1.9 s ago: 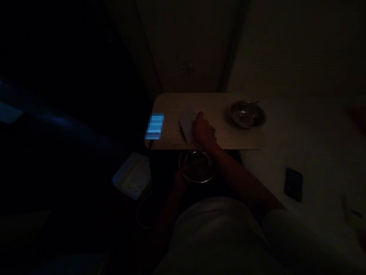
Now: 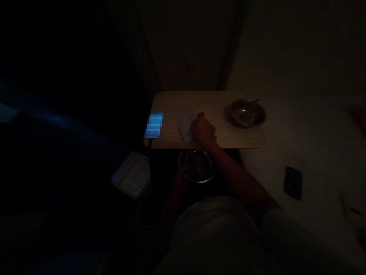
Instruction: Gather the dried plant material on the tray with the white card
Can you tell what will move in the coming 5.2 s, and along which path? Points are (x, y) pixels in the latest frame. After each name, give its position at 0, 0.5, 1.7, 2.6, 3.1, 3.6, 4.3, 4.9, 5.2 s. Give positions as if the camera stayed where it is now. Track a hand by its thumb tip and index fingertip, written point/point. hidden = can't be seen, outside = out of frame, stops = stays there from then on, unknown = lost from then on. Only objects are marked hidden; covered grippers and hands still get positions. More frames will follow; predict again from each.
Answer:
white card with black stripes: (186, 125) (196, 111) (207, 144) (206, 147) (209, 147) (206, 146) (205, 149) stops
dried plant material: (180, 133) (188, 134) (190, 130) stops
right hand: (195, 122)/(195, 117) (206, 109)/(207, 105) (215, 140)/(216, 138) (213, 144)/(215, 142) (218, 145)/(219, 143) (214, 144)/(215, 141) (213, 148)/(215, 145) stops

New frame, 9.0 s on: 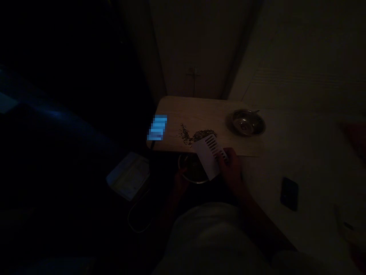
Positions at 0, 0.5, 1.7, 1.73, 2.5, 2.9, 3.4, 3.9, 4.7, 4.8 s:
white card with black stripes: (210, 155) (210, 152) (208, 149) (208, 149) (206, 150) (206, 150) (203, 153) (208, 146) stops
dried plant material: (196, 136) (196, 136) (188, 139) (188, 139) (188, 138) (189, 138) (190, 136) (187, 138) stops
left hand: (187, 168)/(188, 162) (185, 168)/(187, 163) (183, 171)/(183, 167) (183, 171)/(184, 167) (179, 168)/(182, 163) stops
right hand: (220, 154)/(221, 153) (220, 151)/(221, 149) (216, 148)/(216, 144) (217, 148)/(216, 144) (215, 149)/(214, 144) (214, 150)/(213, 146) (213, 151)/(212, 148) (217, 145)/(217, 142) stops

